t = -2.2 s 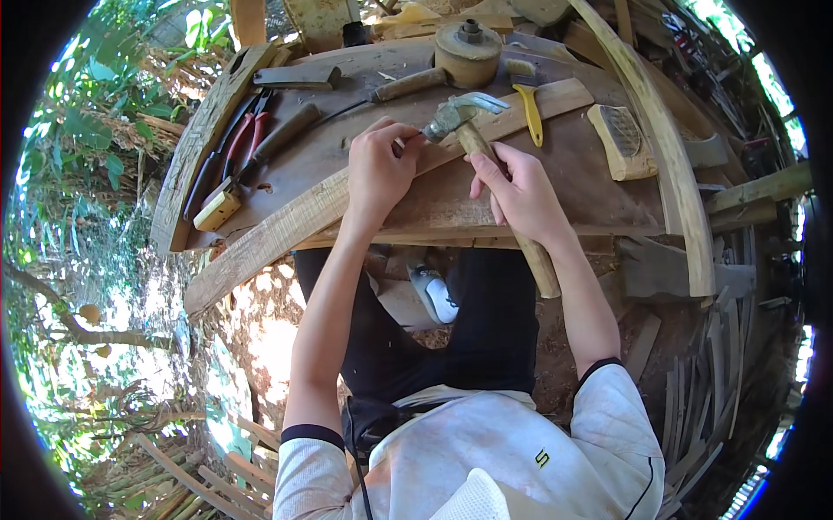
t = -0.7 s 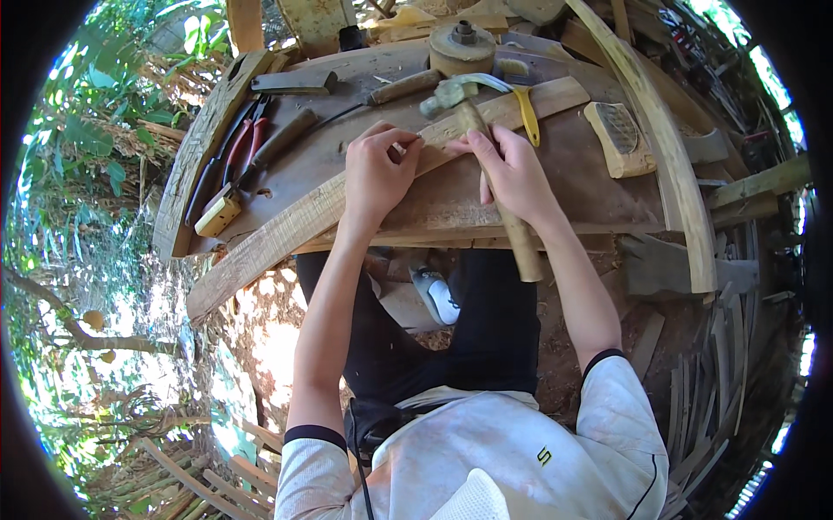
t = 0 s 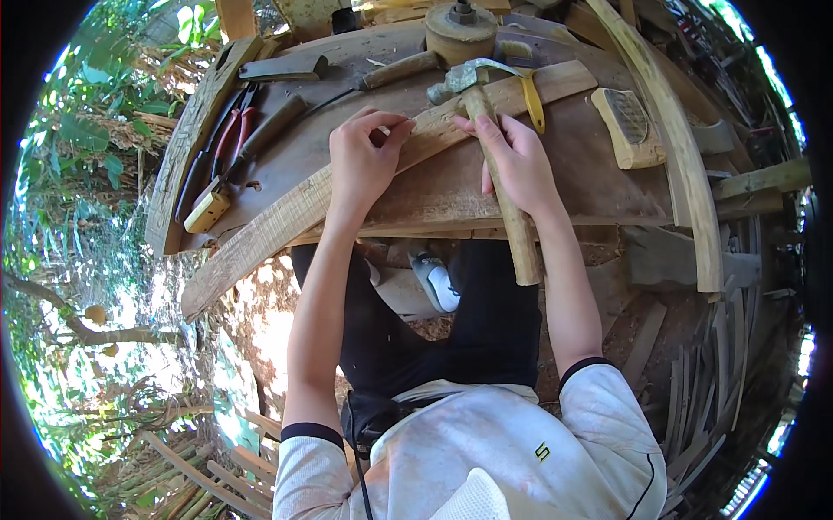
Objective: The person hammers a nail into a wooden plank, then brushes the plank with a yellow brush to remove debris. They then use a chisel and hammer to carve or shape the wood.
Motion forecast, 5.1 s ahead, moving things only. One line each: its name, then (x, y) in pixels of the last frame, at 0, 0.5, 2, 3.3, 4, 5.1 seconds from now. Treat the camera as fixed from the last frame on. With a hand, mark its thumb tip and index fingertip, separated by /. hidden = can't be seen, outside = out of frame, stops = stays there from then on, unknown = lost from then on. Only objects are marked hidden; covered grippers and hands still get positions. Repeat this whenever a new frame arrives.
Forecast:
claw hammer with wooden handle: (491, 140) (491, 141) (492, 146) (485, 153) stops
left hand: (407, 126)/(403, 121) (410, 126)/(406, 122) (415, 128)/(412, 123) (403, 141)/(400, 138) (404, 148)/(402, 139) (413, 151)/(410, 143)
right hand: (482, 115)/(468, 128) (480, 117)/(466, 127) (481, 127)/(472, 139) (473, 135)/(461, 142) (475, 137)/(461, 143) (462, 156)/(470, 169)

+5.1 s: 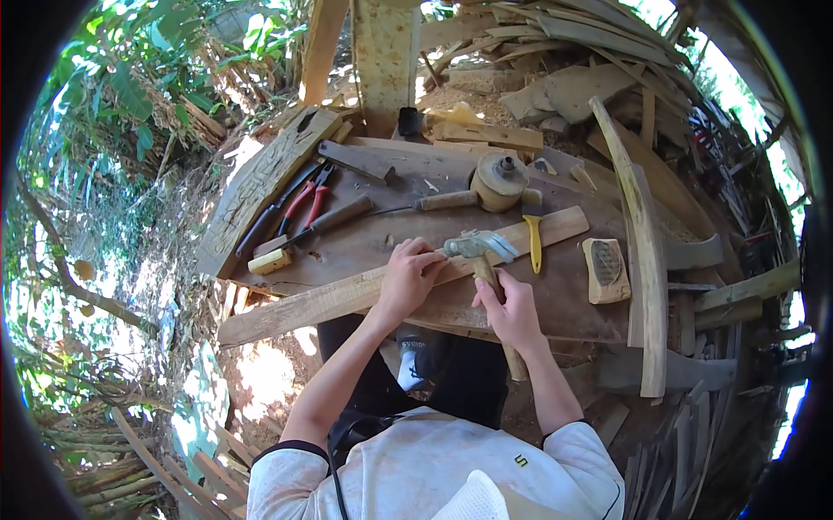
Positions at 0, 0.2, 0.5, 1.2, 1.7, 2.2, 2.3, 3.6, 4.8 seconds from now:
claw hammer with wooden handle: (489, 282) (502, 280) (506, 288) (492, 284) (484, 289) (486, 292) (485, 292) (493, 287) (334, 220)
left hand: (441, 264)/(440, 257) (443, 264)/(442, 257) (441, 265)/(441, 257) (439, 261)/(438, 254) (437, 263)/(435, 256) (438, 264)/(436, 258) (438, 264)/(435, 258) (391, 247)/(380, 224) (336, 265)/(333, 259)
right hand: (477, 283)/(479, 290) (495, 278)/(490, 284) (503, 280)/(494, 281) (479, 285)/(483, 290) (474, 292)/(479, 284) (474, 293)/(481, 284) (473, 293)/(480, 284) (489, 277)/(478, 282) (515, 258)/(522, 249)

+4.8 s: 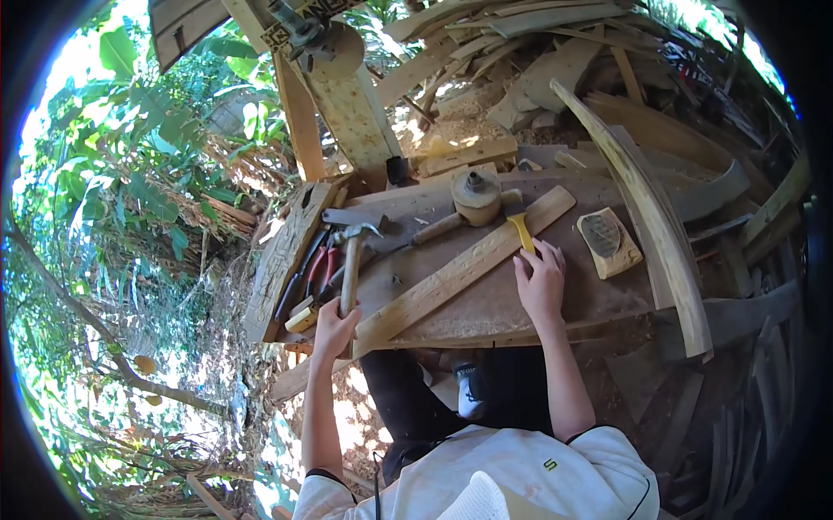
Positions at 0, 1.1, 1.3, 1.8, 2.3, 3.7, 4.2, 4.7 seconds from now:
claw hammer with wooden handle: (350, 273) (324, 279) stops
yellow-handled paintbrush: (519, 224) (451, 292) (357, 368) (327, 392) (302, 408) (362, 365) (379, 360) (387, 357)
long wooden plank: (428, 292) (428, 292) (414, 304) (405, 313) (393, 320) stops
left hand: (361, 310)/(358, 306) (276, 386)/(261, 389) (284, 381)/(278, 384) (271, 403)/(284, 393) (266, 421)/(285, 406) (300, 391)/(320, 388) stops
right hand: (517, 261)/(522, 251) (457, 303)/(465, 297) (378, 371)/(370, 360) (350, 412)/(332, 402) (335, 415)/(315, 406) (395, 375)/(377, 365) (411, 367)/(395, 354) (416, 363)/(404, 350)

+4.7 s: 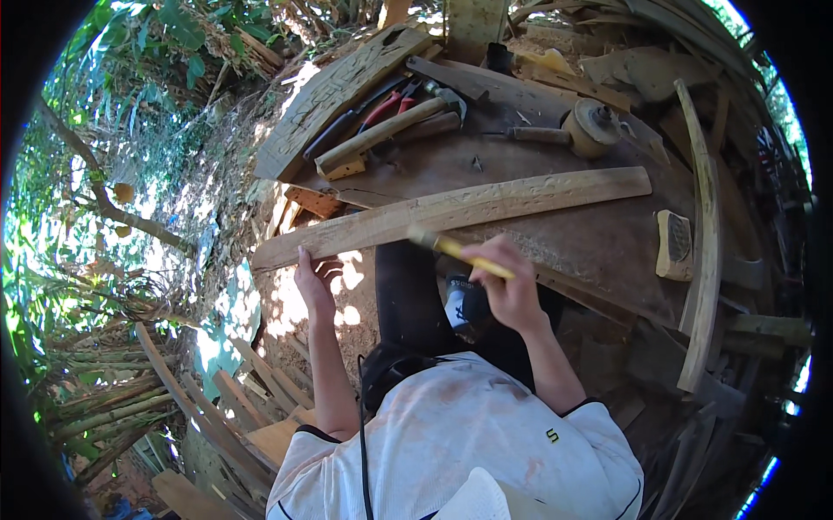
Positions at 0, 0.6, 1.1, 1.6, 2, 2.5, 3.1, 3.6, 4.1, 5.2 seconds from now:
yellow-handled paintbrush: (456, 250) (530, 209) (564, 197) (583, 192) (560, 201) (577, 191) (658, 184) (587, 195) (617, 194) (316, 289)
long wooden plank: (450, 209) (451, 209) (453, 209) (456, 209) (455, 209) (458, 207) (468, 206) (464, 206) (463, 208) (422, 217)
left hand: (298, 247)/(319, 248) (301, 246)/(320, 248) (303, 241)/(323, 248) (303, 243)/(322, 249) (302, 244)/(320, 248) (302, 244)/(320, 248) (301, 243)/(319, 245) (303, 251)/(317, 248) (279, 261)/(290, 246) (255, 288)/(278, 260)
right hand: (470, 267)/(466, 248) (537, 240)/(527, 221) (570, 217)/(566, 205) (597, 187)/(593, 187) (567, 202)/(569, 191) (605, 179)/(593, 177) (650, 182)/(649, 178) (612, 199)/(605, 190) (605, 201)/(603, 189) (350, 303)/(324, 290)

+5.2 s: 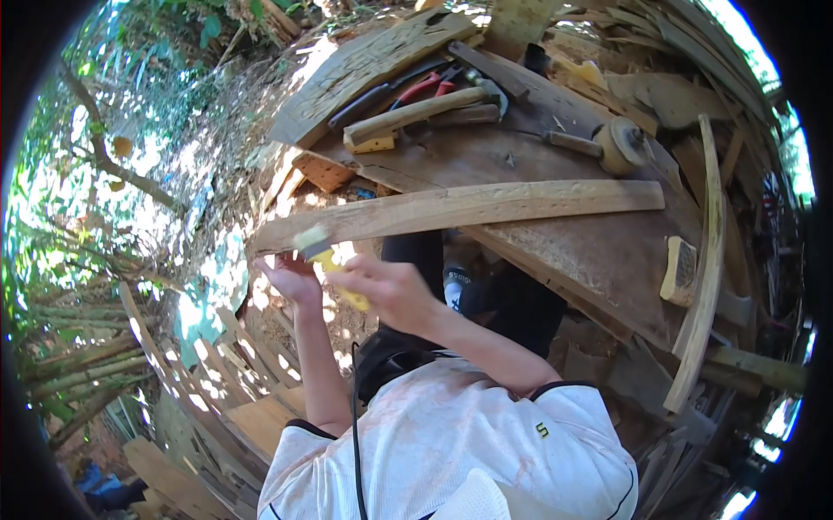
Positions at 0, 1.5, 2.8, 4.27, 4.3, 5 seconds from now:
yellow-handled paintbrush: (329, 265) (458, 245) (637, 222) (626, 224) (636, 221) (536, 227)
long wooden plank: (454, 205) (464, 204) (474, 190) (473, 201) (472, 201) (467, 207)
left hand: (255, 255)/(283, 227) (293, 226)/(318, 213) (277, 221)/(296, 202) (282, 231)/(299, 200) (282, 232)/(300, 201) (285, 234)/(305, 210)
right hand: (363, 284)/(340, 267) (480, 273)/(470, 252) (648, 235)/(645, 225) (641, 226)/(640, 217) (646, 225)/(646, 215) (557, 236)/(560, 221)

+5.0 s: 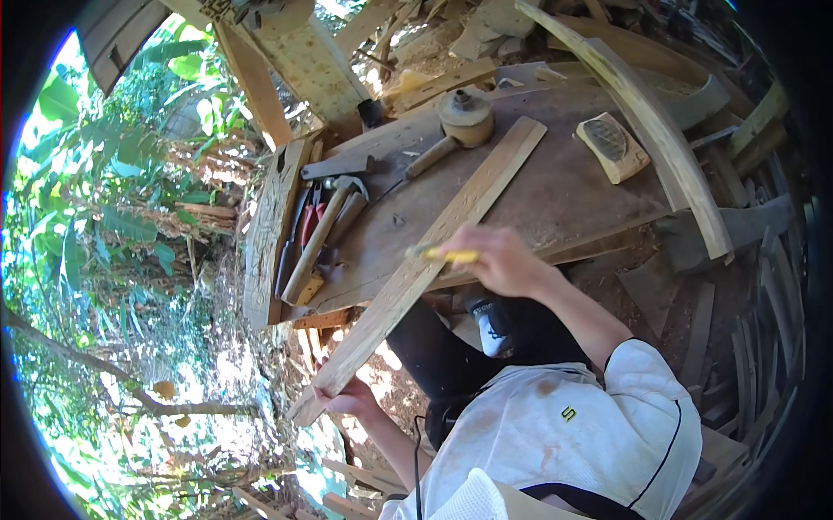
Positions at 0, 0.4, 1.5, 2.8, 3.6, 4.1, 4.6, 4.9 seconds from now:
yellow-handled paintbrush: (441, 255) (433, 293) (349, 387) (438, 301) (448, 276) (469, 249) (492, 230) (521, 215)
long wooden plank: (420, 266) (423, 268) (438, 258) (430, 264) (427, 266) (422, 275) stops
left hand: (312, 387)/(314, 362) (313, 384)/(319, 359) (326, 420)/(334, 385) (339, 370)/(355, 353) (345, 354)/(361, 348) (328, 366)/(341, 358) (325, 364)/(336, 358) (322, 366)/(331, 361)
right hand: (465, 243)/(452, 234) (462, 287)/(444, 277) (380, 404)/(353, 404) (458, 292)/(444, 294) (466, 275)/(455, 271) (487, 238)/(476, 239) (511, 211)/(500, 214) (529, 195)/(515, 200)

